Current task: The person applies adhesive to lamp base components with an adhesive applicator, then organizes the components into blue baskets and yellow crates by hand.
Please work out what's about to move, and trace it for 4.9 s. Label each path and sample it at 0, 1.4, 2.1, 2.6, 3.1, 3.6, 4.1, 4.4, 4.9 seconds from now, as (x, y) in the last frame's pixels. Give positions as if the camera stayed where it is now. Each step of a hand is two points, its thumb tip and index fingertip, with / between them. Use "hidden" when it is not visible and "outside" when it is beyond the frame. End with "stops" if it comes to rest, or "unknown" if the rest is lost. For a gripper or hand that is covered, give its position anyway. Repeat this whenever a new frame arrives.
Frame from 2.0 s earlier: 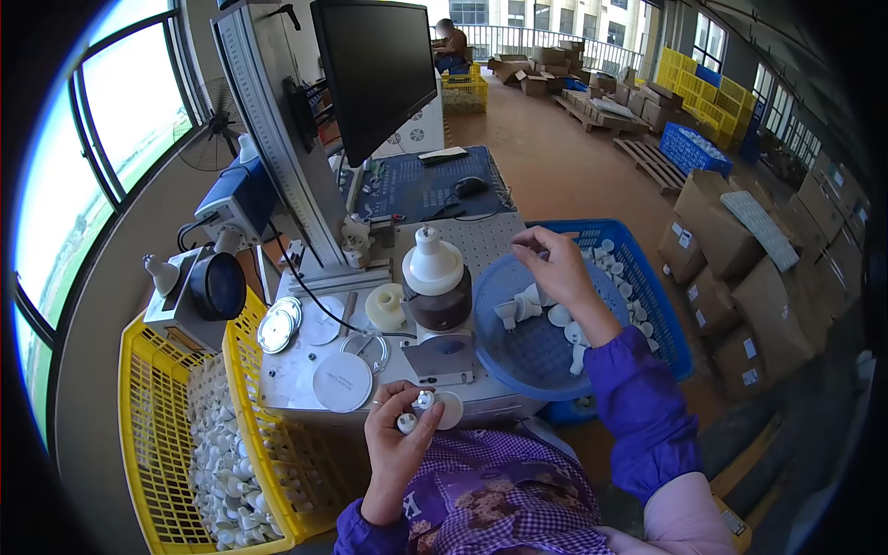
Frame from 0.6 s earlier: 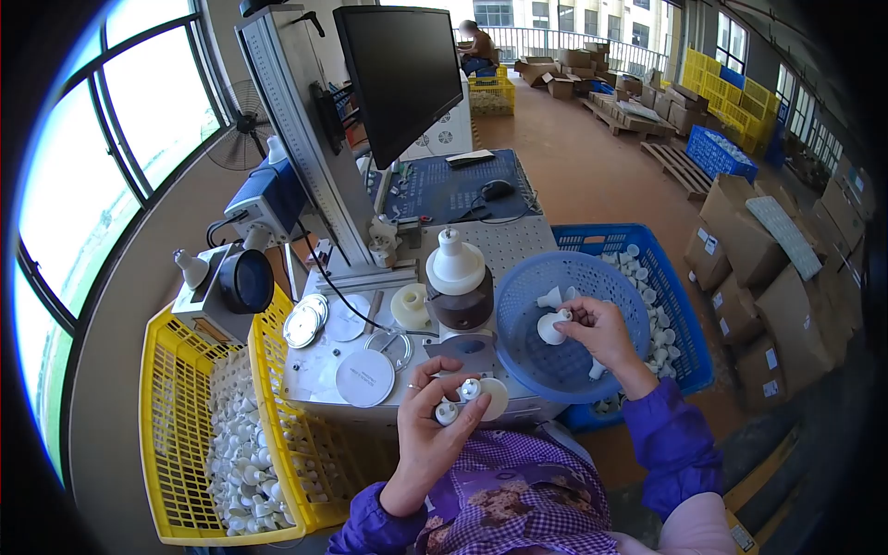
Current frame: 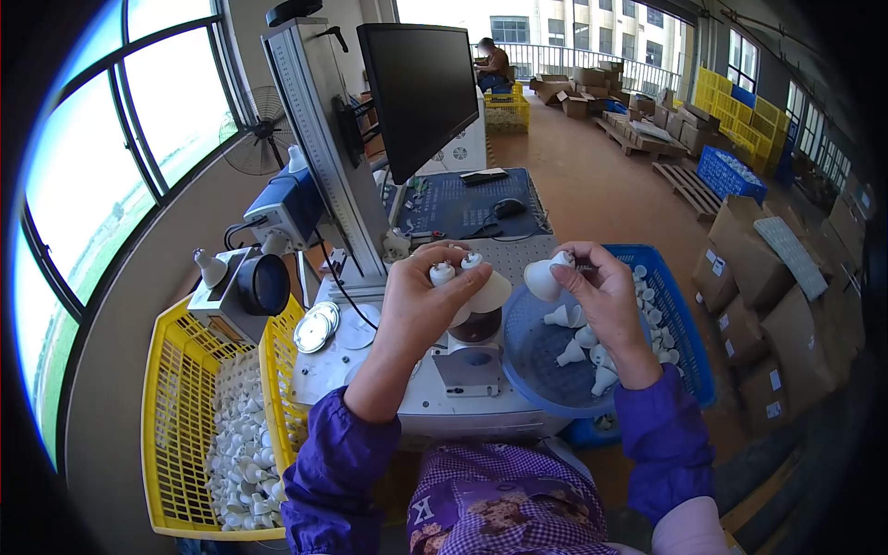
white lamp cup: (547, 276) (463, 270) (463, 270) (463, 270) (465, 270) (404, 341) (421, 363) (431, 374) (448, 409)
white lamp cup: hidden hidden (569, 370) (564, 367) (548, 300) (461, 277) (463, 274) stops
left hand: (482, 268)/(470, 269) (231, 436)/(224, 434) (242, 429)/(233, 422) (379, 399)/(375, 386) (476, 264)/(460, 247) (401, 336)/(393, 321) unknown
right hand: (554, 268)/(556, 257) (546, 325)/(558, 323) (562, 365)/(565, 356) (565, 356)/(562, 349) (554, 286)/(559, 276) (447, 265)/(471, 250) (446, 274)/(465, 258) (444, 277)/(467, 260) (548, 285)/(551, 275)

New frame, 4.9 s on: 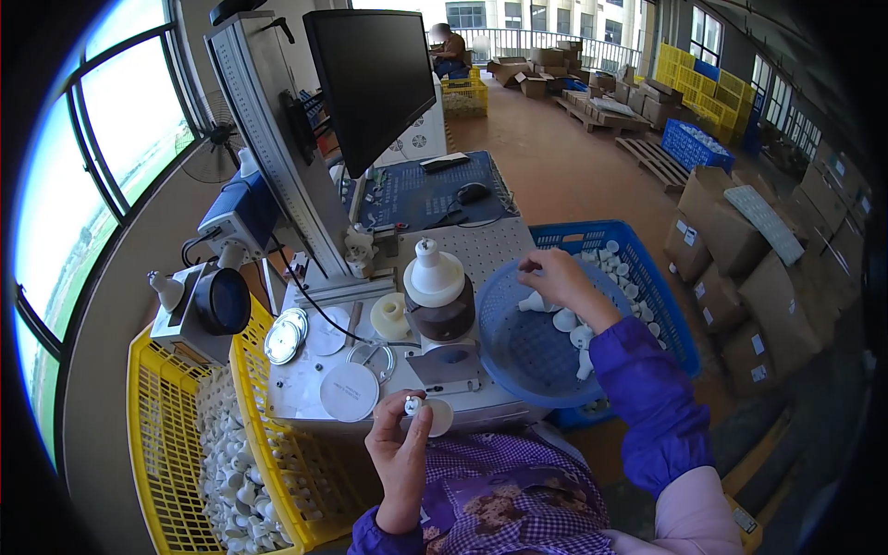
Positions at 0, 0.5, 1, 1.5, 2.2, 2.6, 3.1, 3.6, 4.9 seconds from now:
white lamp cup: (429, 413) (453, 426) (459, 429) (433, 411) (350, 313) (366, 381) (392, 410) (423, 428) (424, 288)
white lamp cup: (431, 265) (431, 265) (431, 265) (431, 265) (386, 292) (399, 359) (421, 389) (451, 411) (460, 278)
white lamp cup: (531, 301) (524, 303) (529, 320) (538, 325) (430, 257) (429, 270) (432, 265) stops
white lamp cup: hidden hidden hidden hidden hidden hidden hidden (557, 301) (534, 302)
left hand: (427, 412)/(421, 399) (453, 425)/(445, 413) (458, 423)/(455, 411) (461, 397)/(449, 400) (380, 292)/(363, 279) (388, 359)/(376, 346) (421, 389)/(413, 376) (455, 412)/(448, 401) (458, 267)/(441, 256)
right hand: (521, 271)/(523, 260) (523, 315)/(519, 301) (526, 322)/(520, 305) (538, 322)/(529, 310) (425, 260)/(430, 237) (421, 270)/(427, 246) (497, 239)/(497, 225) (572, 318)/(569, 307) (542, 304)/(543, 286)

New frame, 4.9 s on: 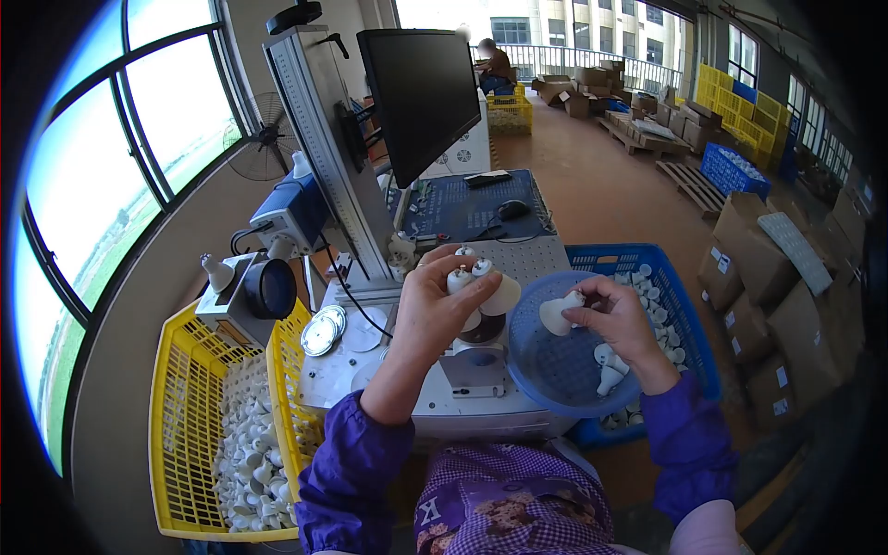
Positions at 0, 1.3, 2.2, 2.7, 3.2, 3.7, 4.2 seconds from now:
white lamp cup: (461, 291) (353, 414) hidden hidden hidden hidden hidden
white lamp cup: (494, 286) (379, 392) hidden hidden hidden hidden hidden
white lamp cup: (469, 266) (386, 380) hidden hidden hidden hidden hidden
white lamp cup: (561, 314) (467, 274) (466, 272) (466, 272) (466, 272) (454, 268) (405, 348)
white lamp cup: hidden hidden (582, 318) (588, 335) (592, 339) (527, 271) (468, 275)
left hand: (492, 273)/(478, 264) (369, 393)/(371, 382) (255, 428)/(259, 421) (255, 437)/(237, 429) (404, 382)/(394, 362) (465, 270)/(448, 253) (393, 341)/(394, 326)
right hand: (567, 315)/(569, 298) (451, 276)/(471, 259) (601, 338)/(602, 332) (587, 337)/(583, 326) (589, 335)/(588, 323) (525, 273)/(522, 254) (463, 271)/(467, 251)

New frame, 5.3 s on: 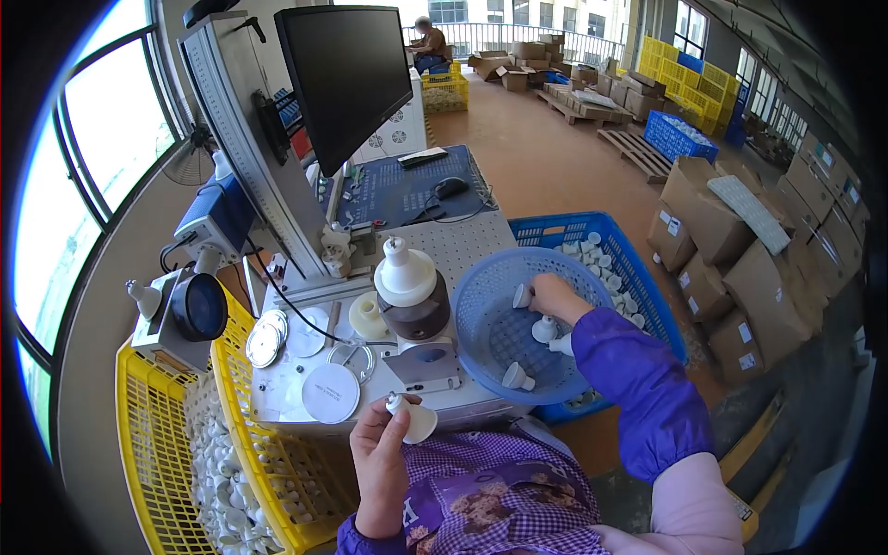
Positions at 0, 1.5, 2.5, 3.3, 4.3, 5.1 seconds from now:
white lamp cup: (412, 419) (375, 268) (356, 389) (383, 431) (417, 441) (373, 270)
white lamp cup: (401, 264) (407, 265) (383, 373) (409, 414) (450, 432) (417, 270)
white lamp cup: (524, 296) (466, 261) (403, 266) (401, 263) (401, 263) (399, 254)
white lamp cup: (562, 344) (562, 344) hidden (563, 347) (539, 337) (506, 275)
left hand: (402, 411)/(405, 400) (402, 260)/(376, 245) (377, 373)/(370, 362) (406, 415)/(399, 401) (448, 435)/(442, 417) (411, 261)/(401, 250)
right hand: (531, 307)/(533, 293) (463, 245)/(478, 244) (387, 267)/(398, 245) (563, 347)/(567, 331) (537, 334)/(527, 326) (510, 269)/(499, 254)

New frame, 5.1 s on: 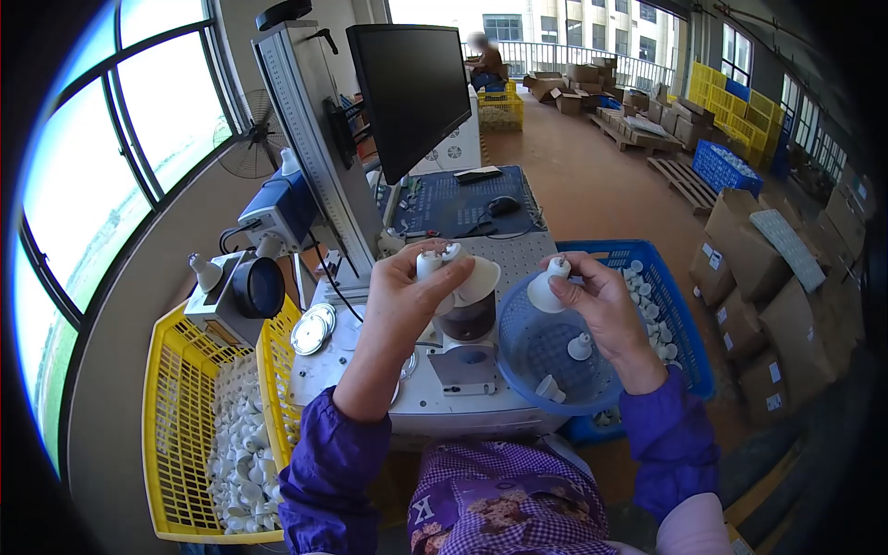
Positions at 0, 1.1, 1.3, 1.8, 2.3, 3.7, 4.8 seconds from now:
white lamp cup: (431, 271) (388, 412) (399, 417) (417, 421) (424, 429) hidden hidden
white lamp cup: (472, 275) (415, 395) (428, 400) (446, 405) (452, 414) hidden hidden
white lamp cup: (455, 259) (413, 385) (425, 390) (436, 396) (442, 406) hidden hidden
white lamp cup: (549, 286) (454, 270) (455, 268) (456, 270) (458, 268) (458, 268) (409, 367)
white lamp cup: (549, 390) (549, 390) (549, 390) (549, 390) (547, 382) (558, 340) (457, 270)
left hand: (469, 263)/(460, 255) (405, 396)/(408, 382) (418, 400)/(422, 386) (437, 407)/(441, 392) (442, 412)/(445, 400) (399, 345)/(386, 326) (403, 362)/(402, 348)
right hand: (553, 280)/(544, 267) (449, 267)/(455, 244) (450, 267)/(451, 247) (464, 270)/(465, 245) (580, 389)/(553, 394) (565, 331)/(566, 321) (445, 271)/(445, 255)

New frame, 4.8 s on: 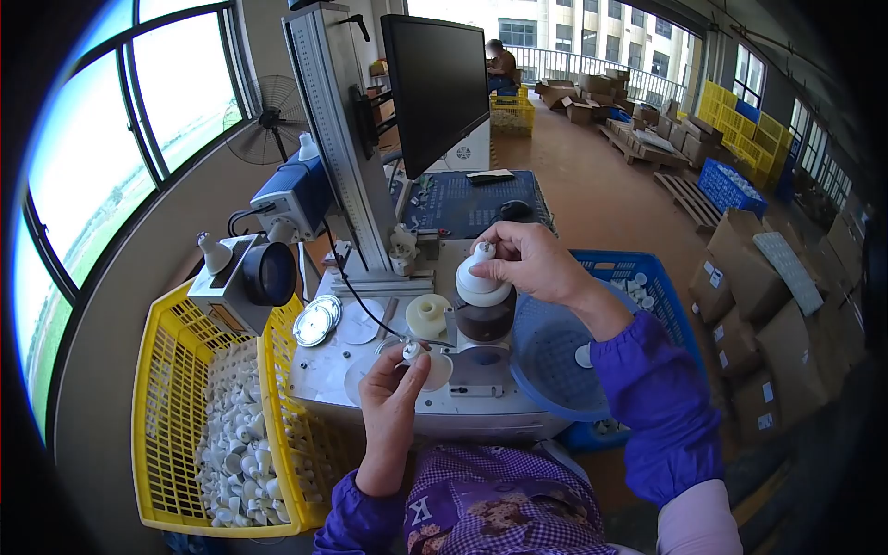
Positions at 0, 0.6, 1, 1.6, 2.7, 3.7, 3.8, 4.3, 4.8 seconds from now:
white lamp cup: (427, 365) (437, 393) (443, 406) (447, 420) (481, 438) (424, 278) (393, 313) (417, 401) (430, 417)
white lamp cup: (480, 269) (484, 269) (483, 269) (480, 268) (480, 268) (455, 269) (427, 297) (447, 383) (460, 404)
white lamp cup: (584, 357) (584, 357) (584, 357) (584, 357) (578, 359) (518, 261) (498, 260) (483, 270) (482, 269)
left hand: (424, 359)/(422, 346) (433, 387)/(435, 376) (439, 398)/(441, 388) (443, 413)/(445, 404) (476, 429)/(482, 424) (469, 271)/(446, 253) (436, 294)/(416, 276) (445, 378)/(438, 368) (456, 398)/(454, 391)
right hand: (473, 270)/(473, 253) (476, 270)/(478, 250) (477, 269)/(482, 254) (561, 279)/(564, 272) (584, 355)/(584, 346) (523, 246)/(524, 236) (496, 249)/(501, 239) (473, 266)/(483, 252) (477, 267)/(477, 250)

